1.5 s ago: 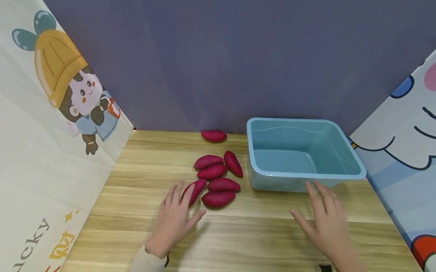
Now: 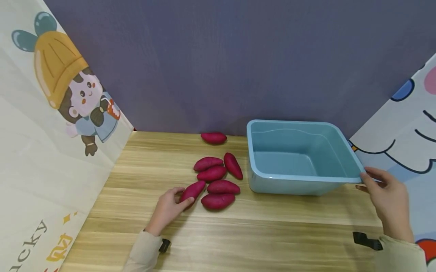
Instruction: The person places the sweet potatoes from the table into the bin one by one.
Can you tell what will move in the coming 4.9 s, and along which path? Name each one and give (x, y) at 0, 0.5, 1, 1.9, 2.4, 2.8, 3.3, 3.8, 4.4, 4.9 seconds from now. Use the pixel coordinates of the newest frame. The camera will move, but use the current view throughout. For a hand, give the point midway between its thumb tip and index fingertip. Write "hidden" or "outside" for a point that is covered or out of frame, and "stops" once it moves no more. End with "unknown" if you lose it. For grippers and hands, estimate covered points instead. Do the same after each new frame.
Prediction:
purple sweet potato: (192, 193) (192, 193) (193, 177) (243, 126) (292, 118) (315, 122) (306, 144) (294, 168) stops
left hand: (190, 195) (190, 194) (190, 179) (239, 126) (287, 117) (309, 122) (303, 145) (306, 140) (287, 138) (230, 174)

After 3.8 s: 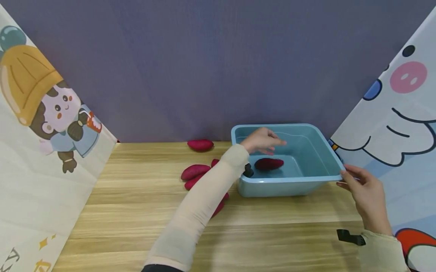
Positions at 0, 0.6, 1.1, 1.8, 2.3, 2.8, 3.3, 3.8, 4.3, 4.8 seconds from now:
purple sweet potato: (218, 209) (218, 209) (218, 209) (204, 212) (204, 211) (204, 211) (206, 201) (204, 169) (231, 139) (268, 126)
left hand: (287, 142) (268, 141) (215, 180) (196, 208) (197, 209) (199, 210) (198, 201) (196, 171) (221, 140) (259, 124)

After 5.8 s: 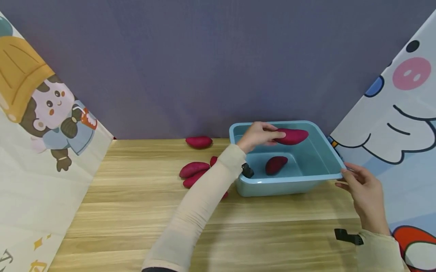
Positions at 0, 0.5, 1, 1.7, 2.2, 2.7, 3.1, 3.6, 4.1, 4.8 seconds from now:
purple sweet potato: (291, 136) (293, 175) stops
purple sweet potato: (225, 195) (225, 195) (225, 195) (225, 195) (225, 195) (210, 194) (211, 194) (212, 193) (212, 193) (204, 177)
left hand: (285, 132) (286, 132) (281, 125) (224, 163) (202, 186) (203, 192) (205, 194) (206, 194) (205, 194) (196, 180)

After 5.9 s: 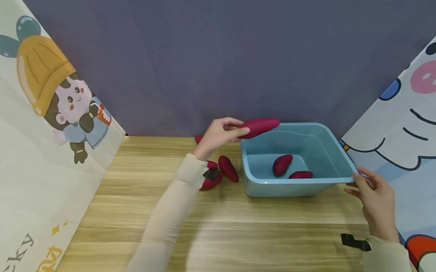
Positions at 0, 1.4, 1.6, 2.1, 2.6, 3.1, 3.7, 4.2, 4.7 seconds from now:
purple sweet potato: (259, 127) (290, 170) stops
left hand: (248, 128) (293, 138) (294, 136) (283, 129) (229, 142) (207, 169) (201, 182) stops

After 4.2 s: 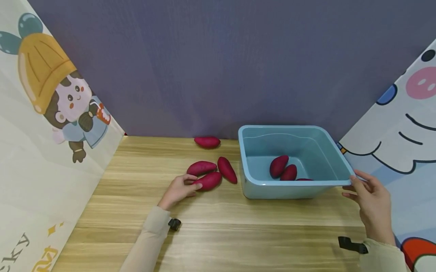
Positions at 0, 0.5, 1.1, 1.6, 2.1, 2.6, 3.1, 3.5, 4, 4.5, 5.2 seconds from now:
purple sweet potato: (208, 181) (208, 181) (208, 176) (212, 153) (248, 127) (294, 124) (303, 133) (297, 146) (258, 171) stops
left hand: (201, 184) (201, 184) (200, 178) (202, 156) (237, 127) (282, 121) (293, 131) (292, 138) (299, 129) (249, 136) (195, 163)

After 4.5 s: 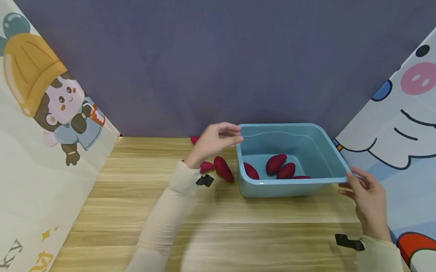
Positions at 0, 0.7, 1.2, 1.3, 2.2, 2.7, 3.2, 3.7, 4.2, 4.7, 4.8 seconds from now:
purple sweet potato: (206, 167) (206, 167) (197, 168) (197, 168) (198, 165) (201, 155) (221, 133) (263, 121) (297, 123) (297, 145) (298, 146)
left hand: (244, 135) (191, 163) (190, 167) (190, 167) (191, 168) (193, 155) (212, 133) (253, 120) (287, 122) (291, 141) (292, 142)

